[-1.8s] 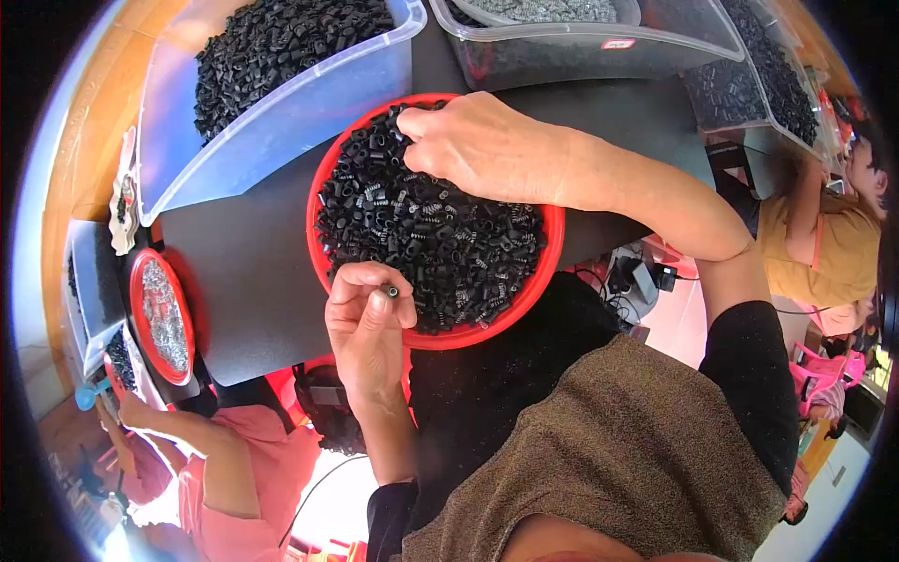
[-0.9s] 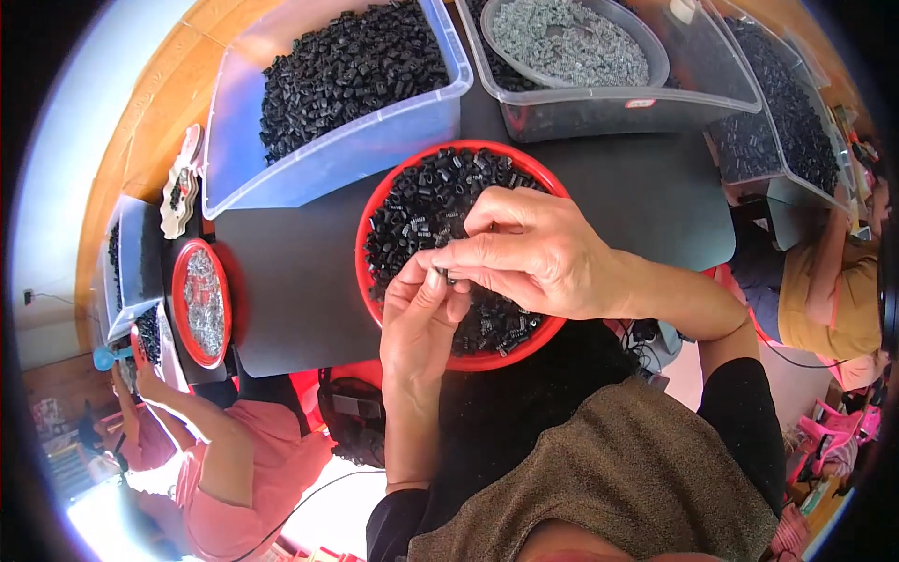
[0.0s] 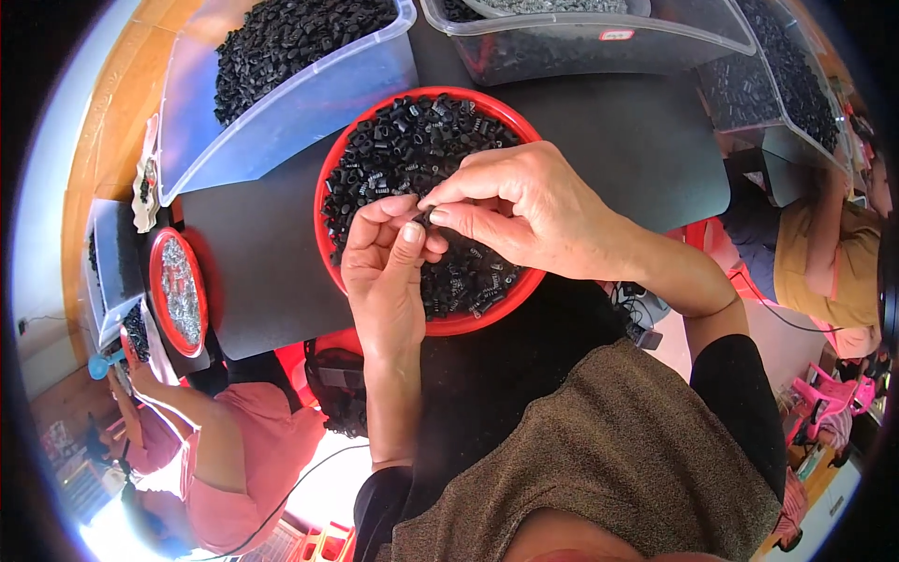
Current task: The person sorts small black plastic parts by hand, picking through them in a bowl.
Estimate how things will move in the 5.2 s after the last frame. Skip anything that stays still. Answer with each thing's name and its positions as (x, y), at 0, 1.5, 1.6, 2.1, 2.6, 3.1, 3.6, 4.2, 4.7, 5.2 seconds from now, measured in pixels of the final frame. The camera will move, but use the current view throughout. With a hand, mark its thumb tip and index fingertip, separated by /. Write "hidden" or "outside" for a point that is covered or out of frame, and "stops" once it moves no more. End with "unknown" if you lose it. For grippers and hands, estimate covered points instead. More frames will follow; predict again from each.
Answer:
small black plastic barrel: (423, 221) (448, 227) (449, 223) (537, 225) (523, 192) (453, 210) (438, 222) (451, 266) hidden hidden
left hand: (410, 222)/(406, 197) (437, 236)/(433, 227) (439, 234)/(434, 225) (520, 232)/(523, 221) (510, 198)/(512, 182) (443, 223)/(443, 209) (426, 230)/(427, 220) (439, 261)/(448, 255) (298, 171)/(288, 165) outside/(165, 558)
right hand: (448, 220)/(445, 212) (471, 229)/(472, 228) (473, 228)/(475, 225) (550, 223)/(542, 223) (546, 193)/(536, 200) (472, 212)/(465, 210) (445, 233)/(455, 226) (456, 267)/(459, 259) (459, 192)/(452, 188) (506, 145)/(507, 135)

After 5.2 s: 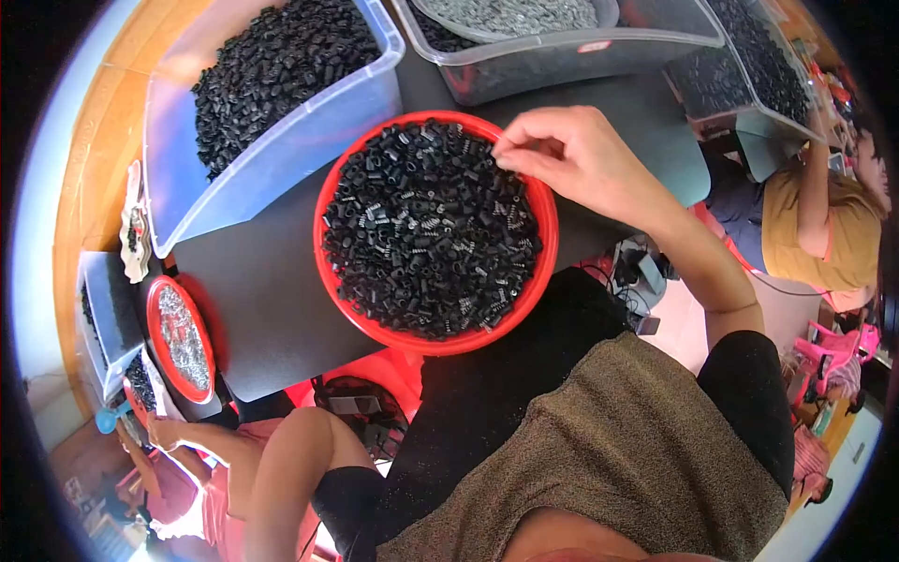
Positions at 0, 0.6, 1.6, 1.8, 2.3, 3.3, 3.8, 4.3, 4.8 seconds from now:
small black plastic barrel: hidden hidden (405, 259) (407, 262) (405, 254) (423, 218) (429, 214) (402, 222) (436, 233)
left hand: outside outside (397, 263)/(396, 236) (394, 266)/(397, 238) (396, 256)/(399, 232) (419, 223)/(412, 213) (417, 222)/(417, 217) (407, 228)/(402, 201) (428, 241)/(422, 223)
right hand: (508, 163)/(506, 153) (451, 168)/(459, 151) (453, 170)/(451, 160) (448, 147)/(446, 140) (439, 154)/(438, 146) (440, 215)/(439, 214) (449, 226)/(455, 207) (462, 208)/(471, 190) (462, 235)/(470, 222)

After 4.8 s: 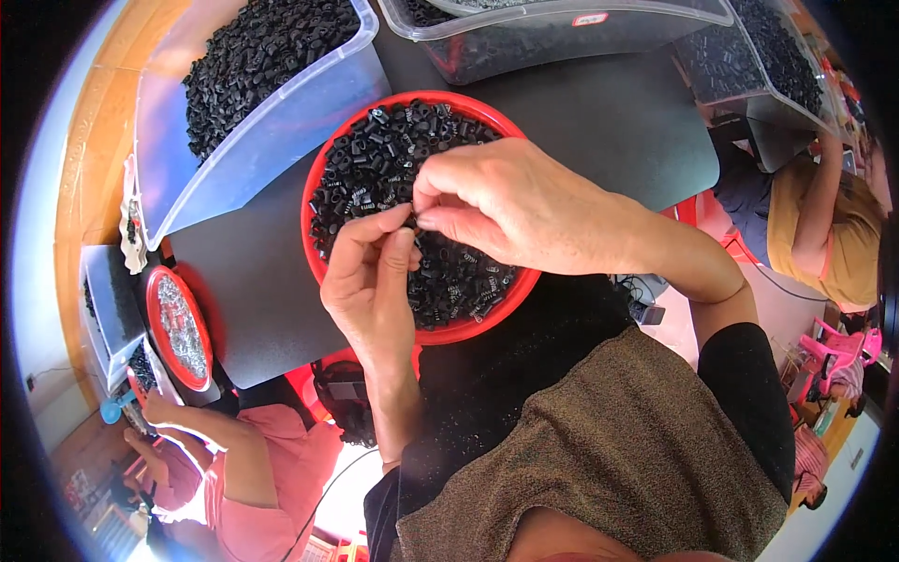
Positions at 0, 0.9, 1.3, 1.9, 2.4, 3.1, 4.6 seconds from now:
small black plastic barrel: (410, 222) (417, 279) (415, 282) (420, 284) (425, 278) (427, 241) (461, 256)
left hand: (405, 231)/(397, 212) (412, 288)/(401, 274) (412, 290)/(399, 275) (415, 291)/(402, 275) (418, 287)/(407, 272) (424, 249)/(412, 234) (451, 265)/(448, 257)
right hand: (436, 224)/(446, 210) (514, 148)/(517, 144) (473, 132)/(468, 125) (503, 153)/(508, 153) (489, 168)/(495, 154) (452, 239)/(420, 208) (479, 260)/(484, 261)

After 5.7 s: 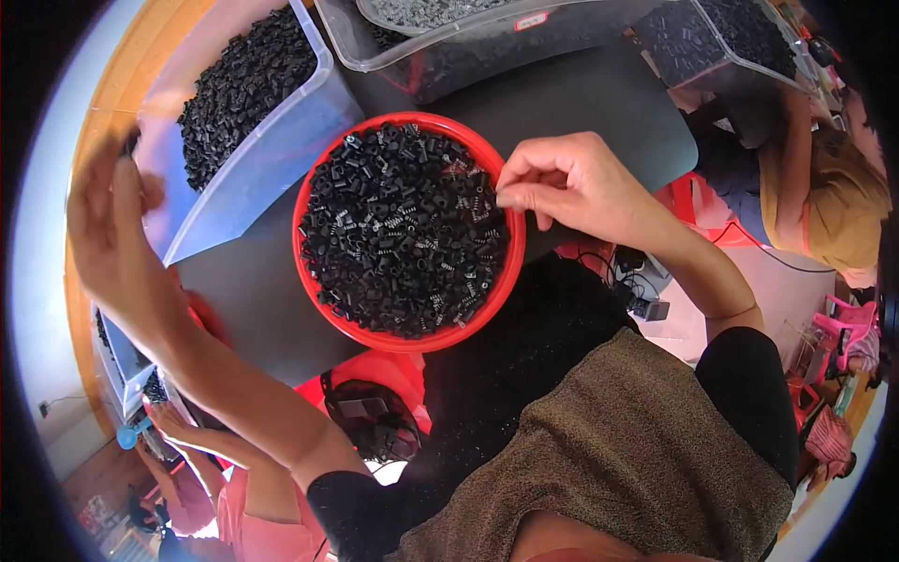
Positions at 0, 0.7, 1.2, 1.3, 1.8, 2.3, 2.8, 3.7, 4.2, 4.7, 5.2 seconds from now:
small black plastic barrel: hidden hidden (385, 200) (390, 212) hidden hidden hidden (374, 230) (400, 228) (406, 237) (391, 255)
left hand: (120, 186)/(112, 172) (368, 240)/(363, 221) (369, 212)/(366, 191) (369, 209)/(369, 189) (364, 200)/(360, 180) (346, 228)/(345, 214) (367, 210)/(361, 187) (368, 237)/(364, 214) (399, 235)/(391, 208) (401, 244)/(393, 224) (385, 264)/(371, 231)
right hand: (496, 208)/(498, 206) (453, 194)/(463, 176) (428, 192)/(403, 175) (430, 191)/(408, 177) (447, 176)/(444, 168) (448, 179)/(457, 170) (426, 172)/(434, 153) (452, 185)/(461, 173) (447, 190)/(453, 184) (428, 229)/(408, 214) (432, 169)/(429, 157)

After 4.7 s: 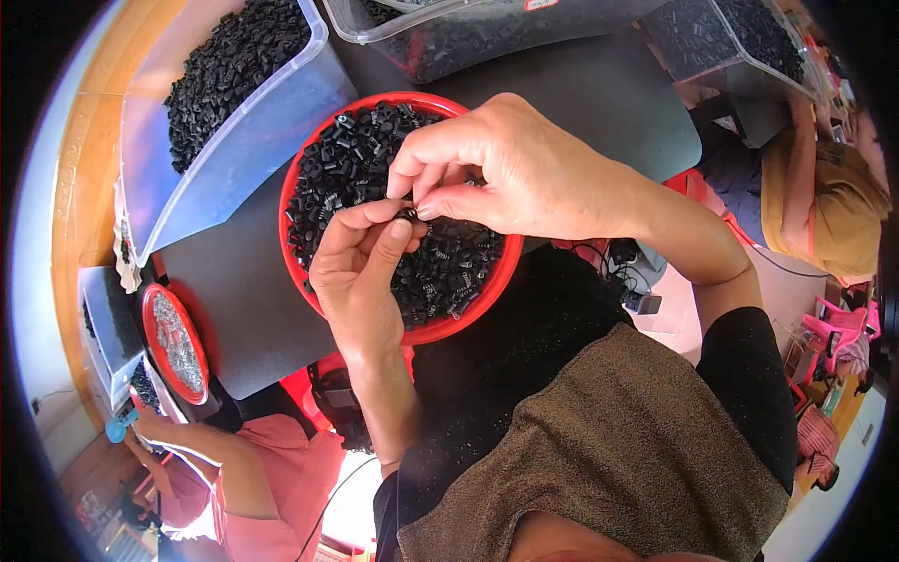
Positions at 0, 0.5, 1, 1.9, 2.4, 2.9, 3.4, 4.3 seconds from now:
small black plastic barrel: (406, 216) (389, 235) (371, 237) (378, 225) (393, 224) (408, 227) (403, 232) (372, 239)
left hand: (400, 223)/(392, 203) (383, 244)/(369, 209) (365, 246)/(358, 223) (374, 228)/(364, 210) (388, 234)/(382, 220) (407, 237)/(400, 224) (399, 240)/(392, 229) (372, 247)/(364, 236)
right hand: (430, 208)/(410, 191) (438, 146)/(435, 134) (449, 156)/(459, 149) (404, 219)/(356, 192) (414, 218)/(360, 192) (424, 220)/(383, 190) (421, 228)/(376, 198) (386, 229)/(357, 219)

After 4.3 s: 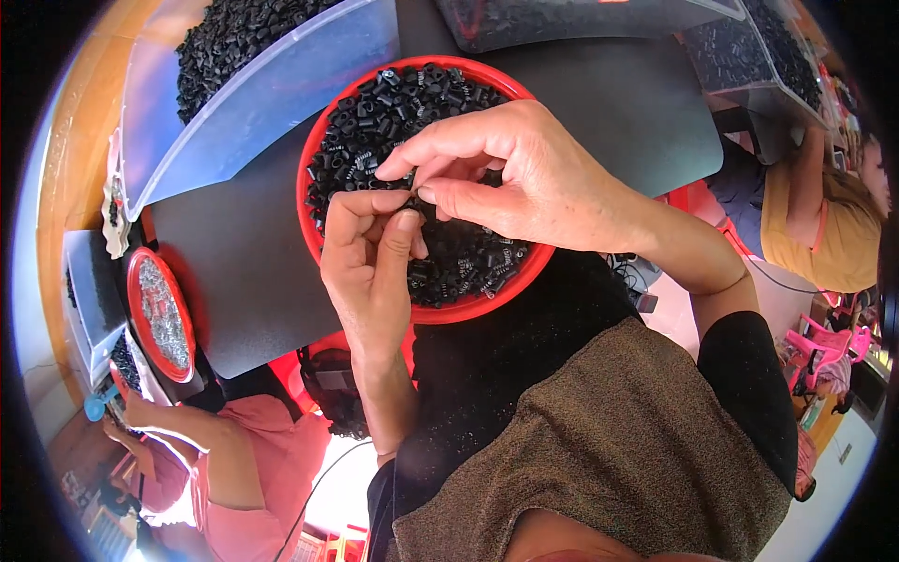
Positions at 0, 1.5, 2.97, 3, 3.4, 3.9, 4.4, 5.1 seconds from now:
small black plastic barrel: (414, 204) (401, 193) (469, 201) (468, 193) (500, 222) hidden hidden hidden
left hand: (409, 214)/(401, 201) (398, 202)/(391, 192) (451, 207)/(446, 200) (451, 204)/(449, 198) (481, 224)/(480, 221) (435, 221)/(426, 211) (254, 77)/(250, 82) (429, 156)/(422, 140)
right hand: (436, 193)/(405, 179) (444, 204)/(425, 187) (480, 203)/(473, 201) (481, 202)/(474, 198) (507, 221)/(502, 219) (510, 223)/(504, 220) (532, 126)/(531, 118) (496, 133)/(501, 122)

